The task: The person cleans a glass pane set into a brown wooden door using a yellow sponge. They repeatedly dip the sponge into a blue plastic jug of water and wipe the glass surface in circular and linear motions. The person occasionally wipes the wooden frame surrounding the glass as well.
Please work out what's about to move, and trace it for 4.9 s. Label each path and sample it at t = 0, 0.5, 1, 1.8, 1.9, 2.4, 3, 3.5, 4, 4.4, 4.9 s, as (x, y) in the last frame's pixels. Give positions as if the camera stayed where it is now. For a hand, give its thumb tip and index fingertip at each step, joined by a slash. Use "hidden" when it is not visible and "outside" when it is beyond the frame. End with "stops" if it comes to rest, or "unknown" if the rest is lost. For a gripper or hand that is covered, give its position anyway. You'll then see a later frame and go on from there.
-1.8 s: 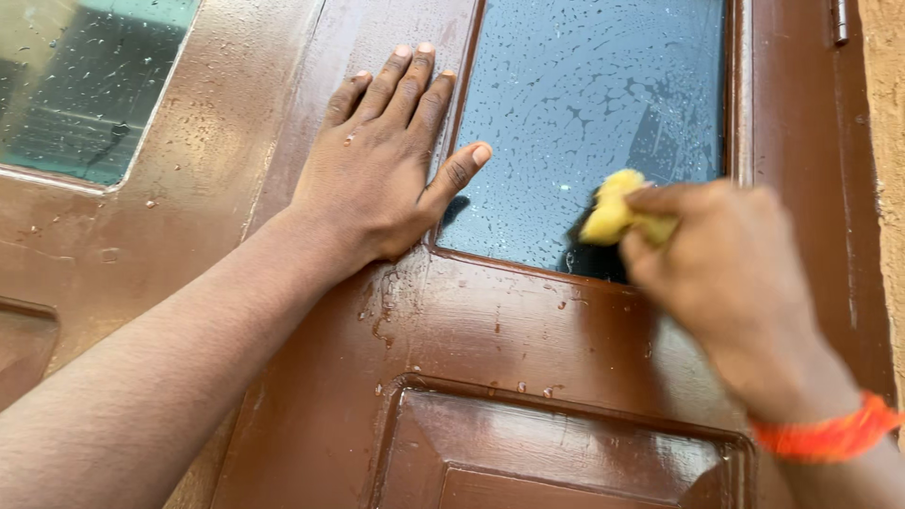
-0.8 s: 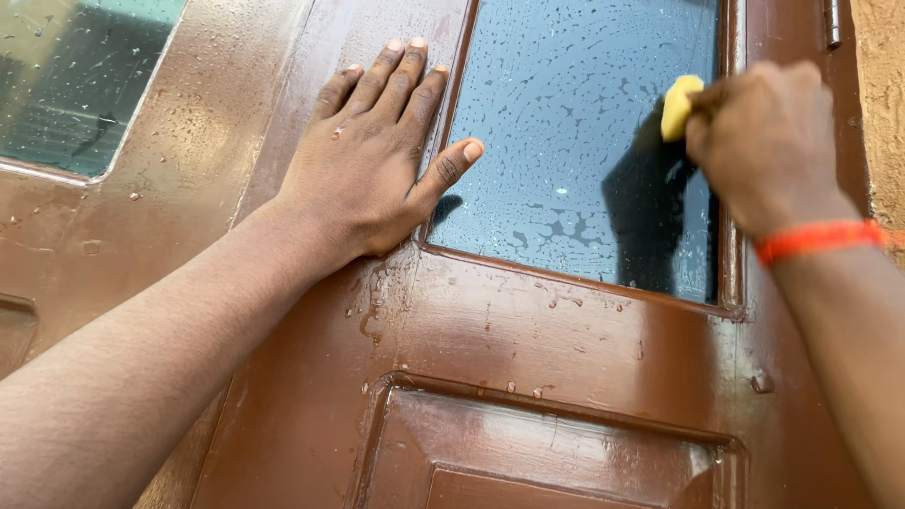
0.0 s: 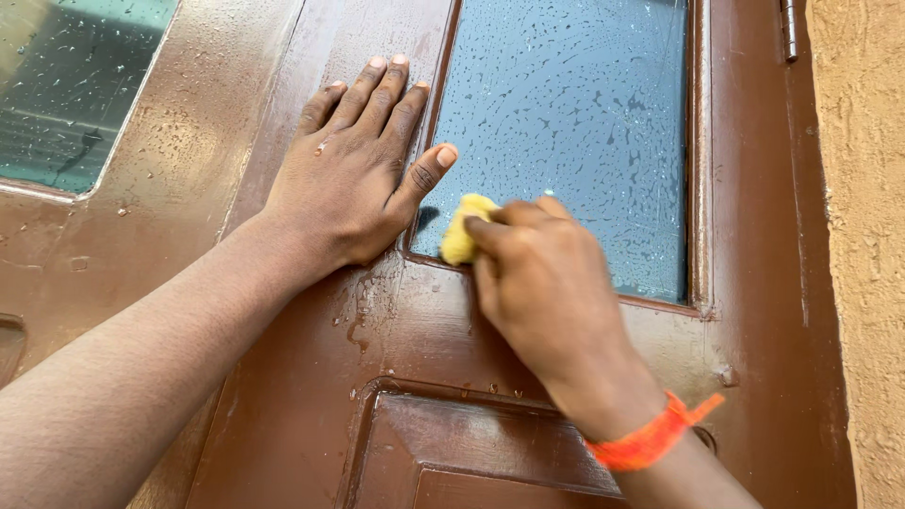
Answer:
yellow sponge: (467, 229) (490, 35) (461, 210) (603, 170) (647, 109) (599, 173) (526, 4) (438, 228) (588, 23) (538, 187) (535, 202)
right hand: (487, 245)/(478, 225) (503, 34)/(499, 20) (486, 220)/(469, 207) (619, 182)/(612, 171) (666, 115)/(661, 109) (613, 182)/(614, 170) (545, 5)/outside (460, 233)/(455, 222) (600, 37)/(593, 15) (534, 203)/(543, 181) (535, 230)/(533, 167)

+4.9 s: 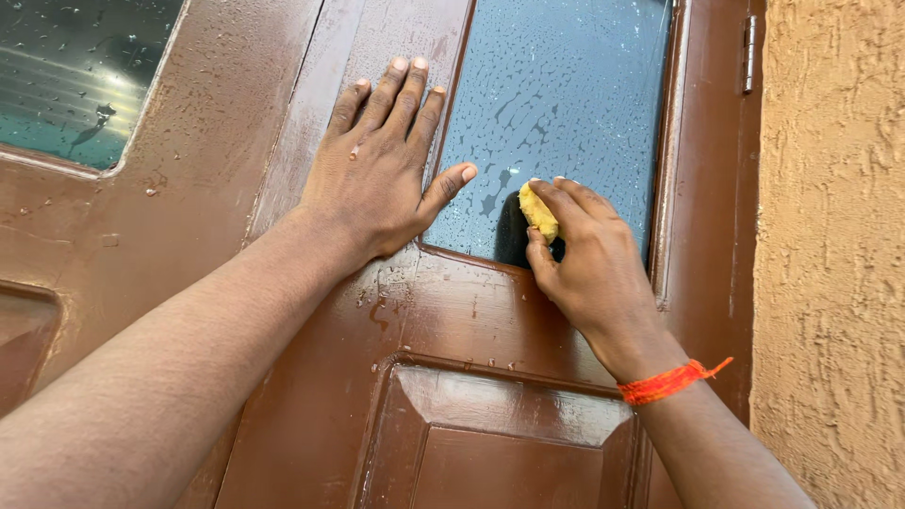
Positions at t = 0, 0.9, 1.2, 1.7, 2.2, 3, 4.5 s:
yellow sponge: (539, 211) (622, 333) (623, 449) outside outside outside hidden
left hand: (467, 169)/(433, 86) (506, 285)/(448, 183) (496, 420)/(431, 303) outside outside outside outside
right hand: (536, 235)/(539, 181) (624, 362)/(623, 286) (634, 479)/(615, 392) outside outside outside outside

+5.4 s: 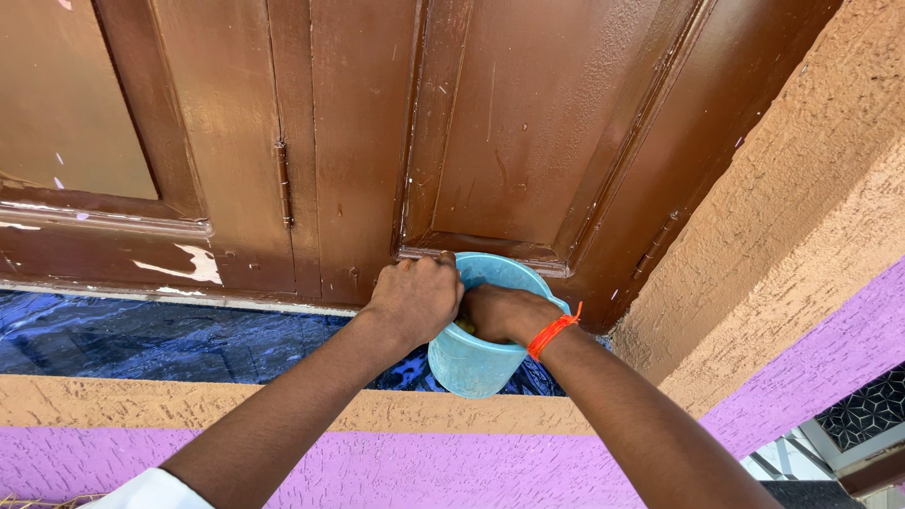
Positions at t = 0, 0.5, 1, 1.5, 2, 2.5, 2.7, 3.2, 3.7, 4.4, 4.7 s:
yellow sponge: (465, 325) hidden hidden hidden (492, 272) (510, 256) (518, 248) (540, 227) (509, 244) outside outside
left hand: (457, 280)/(437, 275) (456, 281)/(436, 275) (458, 278)/(436, 277) (457, 280)/(435, 278) (456, 281)/(434, 280) (455, 281)/(433, 281) (454, 282)/(433, 280) (454, 282)/(433, 279) (462, 258)/(440, 259) outside outside
right hand: (466, 328)/(470, 325) (464, 324)/(471, 326) (478, 293)/(500, 299) (465, 266)/(499, 283) (474, 272)/(500, 283) (473, 253)/(505, 271) (476, 249)/(502, 267) (502, 237)/(507, 230) (485, 244)/(499, 229) outside outside

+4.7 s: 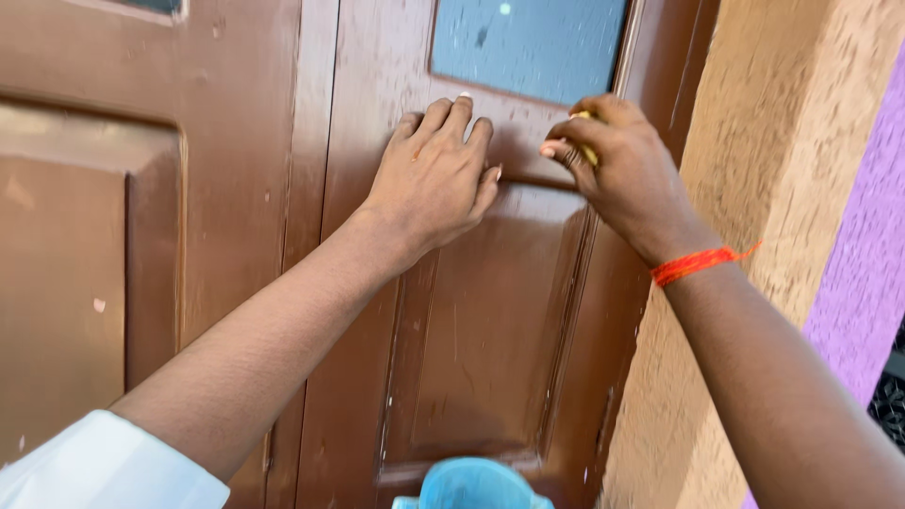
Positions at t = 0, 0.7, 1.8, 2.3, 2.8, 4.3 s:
yellow sponge: (585, 137) (499, 50) (451, 21) outside (588, 14) (470, 127)
left hand: (491, 172)/(472, 129) (471, 51)/outside (479, 62)/outside (477, 55)/outside (475, 55)/outside (474, 50)/outside
right hand: (539, 150)/(553, 132) (493, 74)/(497, 10) (471, 16)/outside outside (596, 16)/outside (473, 155)/(476, 126)

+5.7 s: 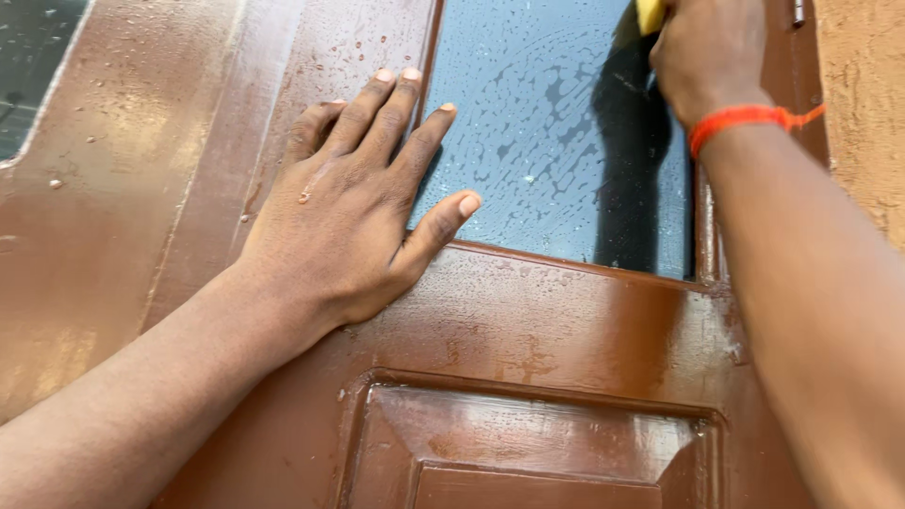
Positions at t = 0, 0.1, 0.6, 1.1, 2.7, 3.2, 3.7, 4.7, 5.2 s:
yellow sponge: (649, 14) (647, 60) (656, 118) hidden (485, 70) (491, 100) (616, 63) (564, 227) (553, 137)
left hand: (465, 198)/(432, 104) (465, 202)/(434, 108) (467, 206)/(441, 113) (464, 197)/(431, 93) (476, 215)/(423, 89) (480, 210)/(414, 71) (479, 205)/(418, 77) (473, 203)/(422, 92) (475, 199)/(421, 92)
right hand: (683, 20)/(665, 15) (681, 68)/(664, 57) (692, 111)/(681, 102) (509, 61)/(497, 50) (515, 71)/(495, 50) (506, 132)/(491, 93) (624, 57)/(624, 66) (584, 259)/(582, 231) (580, 150)/(567, 140)

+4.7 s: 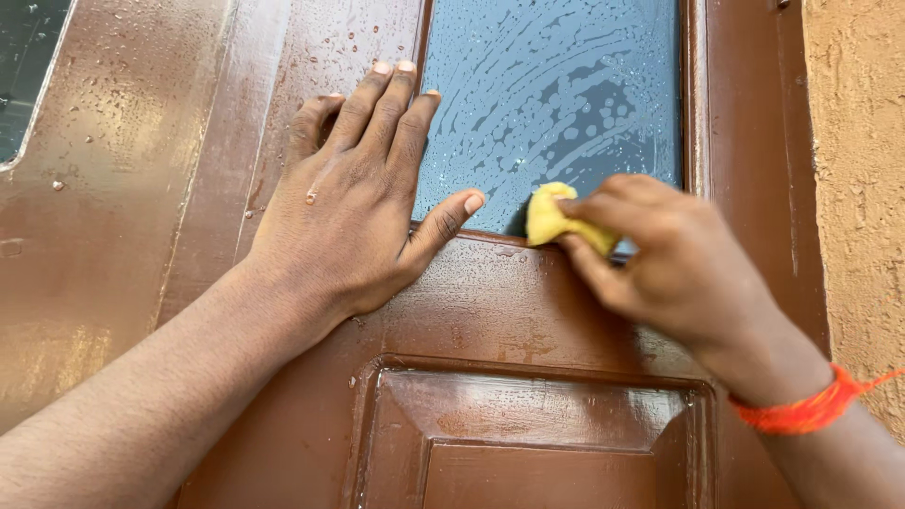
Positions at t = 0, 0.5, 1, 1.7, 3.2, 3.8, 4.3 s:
yellow sponge: (557, 216) (545, 128) (440, 86) (438, 173) (640, 108) (510, 191) (638, 64)
left hand: (470, 196)/(417, 87) (472, 192)/(416, 88) (471, 199)/(416, 97) (473, 189)/(402, 68) (472, 200)/(408, 85) (475, 205)/(478, 106) (500, 217)/(523, 120)
right hand: (577, 246)/(575, 219) (571, 140)/(559, 130) (463, 110)/(446, 86) (463, 188)/(446, 167) (602, 109)/(601, 82) (540, 219)/(528, 188) (623, 81)/(635, 58)

